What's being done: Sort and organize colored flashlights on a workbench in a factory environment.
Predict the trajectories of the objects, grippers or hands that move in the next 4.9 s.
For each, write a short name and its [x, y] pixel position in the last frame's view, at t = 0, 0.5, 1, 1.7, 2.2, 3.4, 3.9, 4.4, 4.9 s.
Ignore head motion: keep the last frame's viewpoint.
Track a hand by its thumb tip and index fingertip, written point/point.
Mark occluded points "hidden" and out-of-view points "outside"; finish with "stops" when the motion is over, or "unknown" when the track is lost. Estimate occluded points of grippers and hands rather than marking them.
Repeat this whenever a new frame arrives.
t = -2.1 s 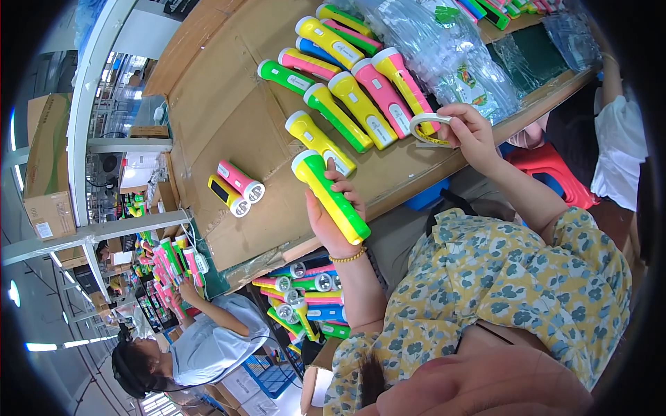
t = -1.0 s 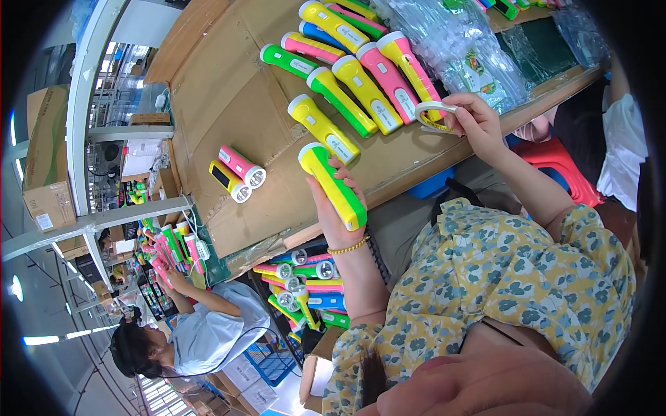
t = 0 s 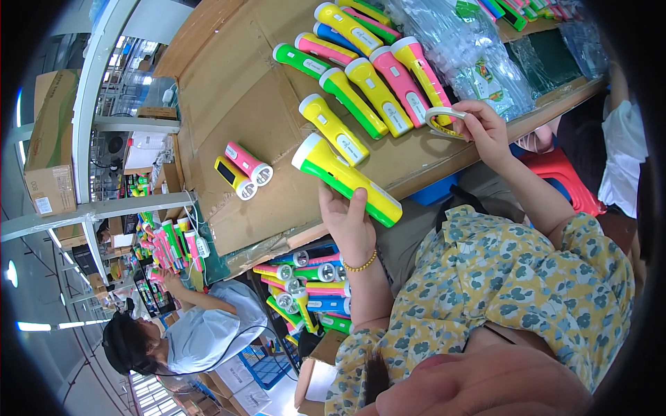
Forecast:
yellow and green flashlight: [347, 181] [361, 181] [354, 177] [347, 177] [340, 195] [346, 225] [352, 217] [353, 213] [329, 194]
roll of white tape: [450, 122] [452, 122] [446, 123] [443, 122] [445, 124] [459, 129] [467, 127] [462, 130] [457, 135]
left hand: [358, 187]/[329, 168] [351, 192]/[356, 158] [365, 182]/[336, 164] [356, 182]/[326, 166] [328, 198]/[332, 168] [331, 219]/[335, 188] [336, 210]/[339, 186] [339, 203]/[340, 180] [310, 184]/[319, 170]

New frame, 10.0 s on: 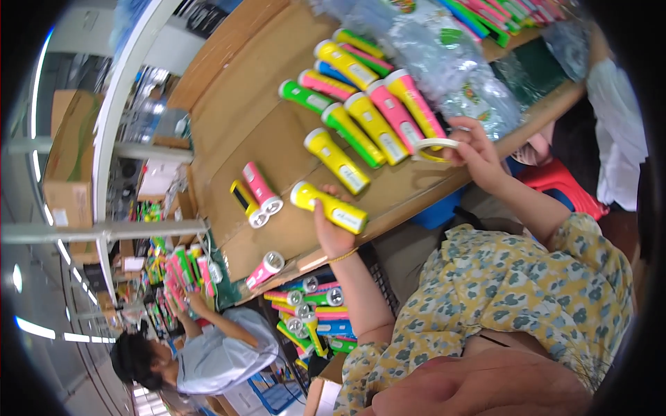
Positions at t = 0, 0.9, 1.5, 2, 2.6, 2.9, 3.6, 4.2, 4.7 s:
yellow and green flashlight: [329, 207] [383, 219] [387, 215] [388, 218] [396, 227] [395, 236] [380, 222] [368, 223] [363, 223]
roll of white tape: [437, 151] [419, 172] [417, 175] [416, 175] [414, 194] [422, 192] [423, 173] [452, 109] [451, 108]
left hand: [316, 201]/[324, 189] [399, 227]/[383, 190] [403, 219]/[382, 186] [412, 225]/[384, 195] [423, 237]/[393, 199] [425, 246]/[396, 206] [392, 218]/[376, 205] [348, 212]/[359, 191] [341, 217]/[354, 190]
right hand: [458, 147]/[448, 122] [442, 146]/[424, 139] [439, 146]/[421, 142] [440, 147]/[420, 144] [422, 218]/[401, 185] [423, 205]/[401, 194] [428, 183]/[422, 185] [462, 123]/[452, 114] [452, 138]/[447, 128]

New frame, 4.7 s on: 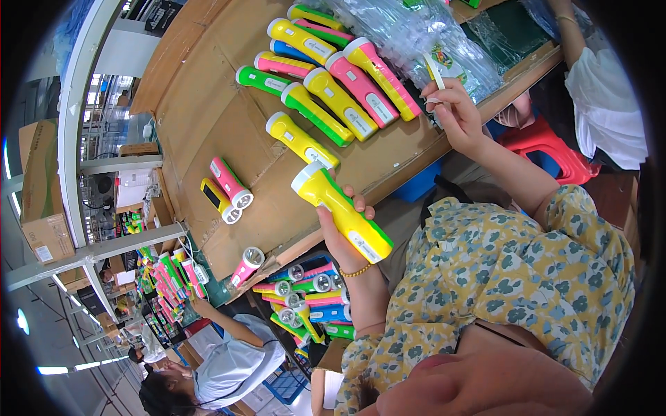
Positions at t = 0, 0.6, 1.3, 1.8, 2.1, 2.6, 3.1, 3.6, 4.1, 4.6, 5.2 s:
yellow and green flashlight: [341, 211] [347, 217] [326, 211] [328, 204] [335, 204] [348, 187] [337, 190] [338, 191] [335, 211] [340, 219] [362, 213]
roll of white tape: [435, 76] [436, 77] [434, 78] [433, 78] [435, 79] [434, 80] [432, 80] [430, 80] [431, 80] [430, 82] [423, 96]
left hand: [316, 208]/[329, 175] [321, 218]/[330, 177] [303, 206]/[324, 168] [301, 210]/[321, 172] [332, 212]/[315, 179] [361, 200]/[319, 174] [346, 199]/[312, 174] [340, 200]/[316, 173] [311, 217]/[325, 172] [312, 226]/[332, 184] [338, 228]/[359, 182]
right hand: [437, 109]/[431, 99] [440, 111]/[432, 102] [439, 111]/[430, 102] [439, 111]/[429, 103] [442, 111]/[432, 103] [439, 112]/[431, 105] [438, 112]/[429, 105] [438, 111]/[426, 106] [440, 111]/[429, 108] [437, 113]/[427, 108] [425, 142]/[416, 113]

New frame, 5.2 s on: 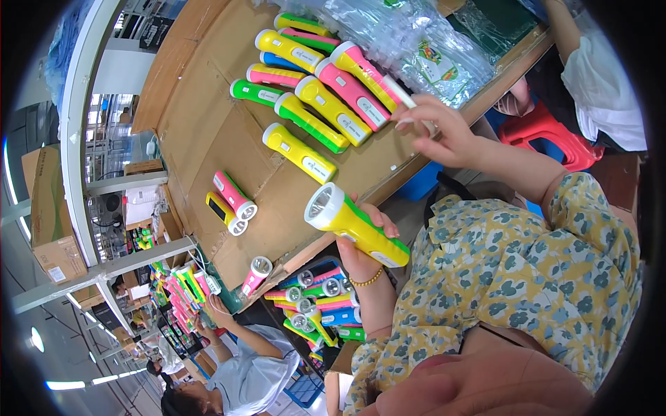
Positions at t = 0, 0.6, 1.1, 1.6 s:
yellow and green flashlight: [356, 226] [391, 234] [371, 231] [365, 237]
roll of white tape: [406, 101] [382, 185] [383, 160] [391, 156]
left hand: [333, 243]/[351, 195] [403, 217]/[391, 196] [400, 239]/[367, 205] [377, 235]/[335, 211]
right hand: [412, 148]/[400, 120] [392, 209]/[362, 185] [402, 195]/[387, 188] [409, 206]/[405, 201]

